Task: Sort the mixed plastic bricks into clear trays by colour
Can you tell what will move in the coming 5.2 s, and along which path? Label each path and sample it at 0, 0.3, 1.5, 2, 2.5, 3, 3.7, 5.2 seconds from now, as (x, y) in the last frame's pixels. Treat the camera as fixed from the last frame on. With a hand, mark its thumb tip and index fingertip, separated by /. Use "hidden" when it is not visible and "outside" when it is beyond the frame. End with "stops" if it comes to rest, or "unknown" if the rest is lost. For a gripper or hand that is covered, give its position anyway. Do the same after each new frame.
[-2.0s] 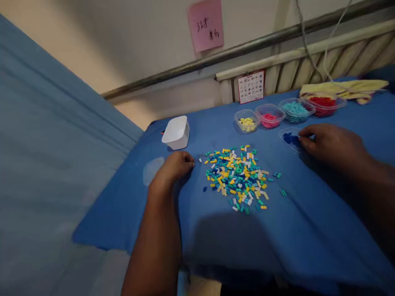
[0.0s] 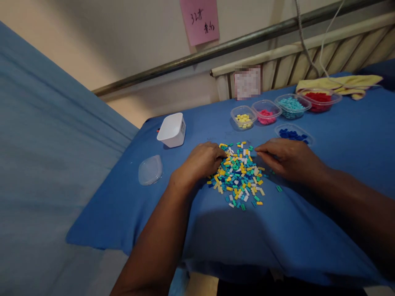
dark blue brick: hidden hidden (246, 159) (281, 129) (282, 133) hidden hidden hidden
left hand: (220, 160)/(227, 161) (220, 160)/(228, 161) (250, 161)/(246, 157) (204, 145)/(205, 145) (207, 158)/(214, 156) (207, 158)/(213, 156) (221, 158)/(226, 159) (230, 170)/(233, 164)
right hand: (261, 155)/(255, 157) (258, 158)/(254, 161) (251, 163)/(247, 164) (285, 132)/(278, 129) (286, 135)/(283, 130) (269, 150)/(263, 149) (263, 154)/(256, 156) (292, 129)/(290, 128)

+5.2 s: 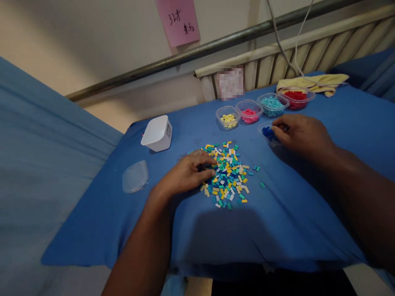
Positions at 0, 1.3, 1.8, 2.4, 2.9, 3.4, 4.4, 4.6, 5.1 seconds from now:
left hand: (216, 172)/(219, 166) (215, 172)/(223, 171) (223, 172)/(227, 171) (225, 169)/(225, 169) (235, 162)/(234, 156) (235, 160)/(232, 146) (218, 155)/(217, 138) (193, 150)/(193, 148) (197, 160)/(204, 158)
right hand: (273, 129)/(271, 127) (240, 156)/(236, 159) (237, 159)/(234, 160) (238, 161)/(233, 163) (234, 160)/(229, 158) (234, 161)/(227, 163) (264, 133)/(258, 130) (280, 125)/(276, 122) (279, 127)/(273, 123)

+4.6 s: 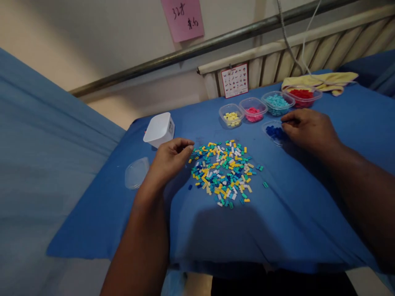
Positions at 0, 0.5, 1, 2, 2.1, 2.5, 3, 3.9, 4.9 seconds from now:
dark blue brick: hidden hidden hidden hidden (227, 157) (226, 153) (231, 156) (229, 152) (238, 143)
left hand: (195, 148)/(195, 146) (199, 158)/(205, 156) (193, 170)/(203, 167) (227, 160)/(220, 156) (234, 161)/(226, 157) (231, 157)/(223, 154) (235, 157)/(232, 152) (235, 154)/(229, 150) (242, 158)/(236, 144)
right hand: (284, 124)/(280, 122) (282, 126)/(277, 123) (272, 132)/(267, 130) (232, 166)/(227, 161) (230, 164)/(227, 163) (233, 163)/(225, 153) (233, 159)/(227, 157) (231, 160)/(229, 165) (244, 144)/(237, 143)

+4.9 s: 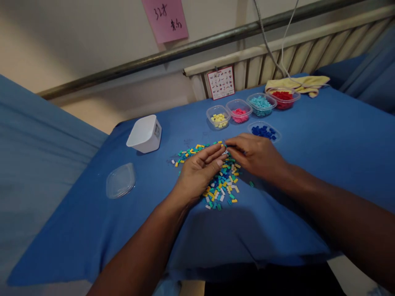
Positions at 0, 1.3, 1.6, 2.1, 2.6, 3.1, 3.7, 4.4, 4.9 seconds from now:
left hand: (228, 161)/(223, 147) (185, 178)/(194, 178) (191, 183)/(193, 180) (182, 177)/(190, 175) (188, 177)/(194, 175) (193, 179)/(196, 178) (224, 164)/(222, 163) (211, 167)/(215, 162) (220, 170)/(222, 154)
right hand: (231, 147)/(224, 145) (266, 129)/(261, 125) (254, 136)/(249, 134) (246, 144)/(241, 143) (245, 146)/(239, 145) (242, 150)/(235, 151) (223, 168)/(216, 166) (270, 127)/(265, 124) (230, 169)/(224, 173)

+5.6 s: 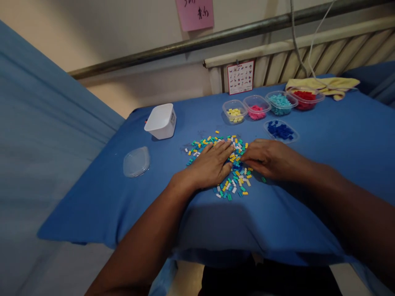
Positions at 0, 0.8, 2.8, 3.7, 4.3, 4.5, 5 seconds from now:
pile of mixed plastic bricks: (230, 169) (219, 164) stops
left hand: (233, 167)/(237, 149) (185, 129)/(188, 138) (188, 133)/(186, 142) (189, 134)/(188, 143) stops
right hand: (245, 163)/(242, 165) (246, 166)/(244, 170) (263, 130)/(270, 133) (258, 136)/(254, 134) (233, 164)/(225, 164) (233, 160)/(229, 162) (232, 159)/(223, 156)

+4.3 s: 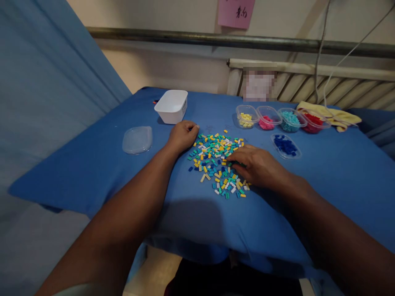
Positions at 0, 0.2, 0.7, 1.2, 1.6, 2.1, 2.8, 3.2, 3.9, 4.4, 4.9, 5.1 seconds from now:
right hand: (235, 165)/(226, 164) (236, 161)/(230, 163) (235, 160)/(227, 156) (227, 161)/(224, 159) (228, 162)/(224, 162) (227, 162)/(224, 159) (224, 158)/(217, 158) (226, 164)/(217, 164) (223, 170)/(218, 175) (269, 139)/(264, 137) (292, 134)/(288, 132) (284, 135)/(281, 133)

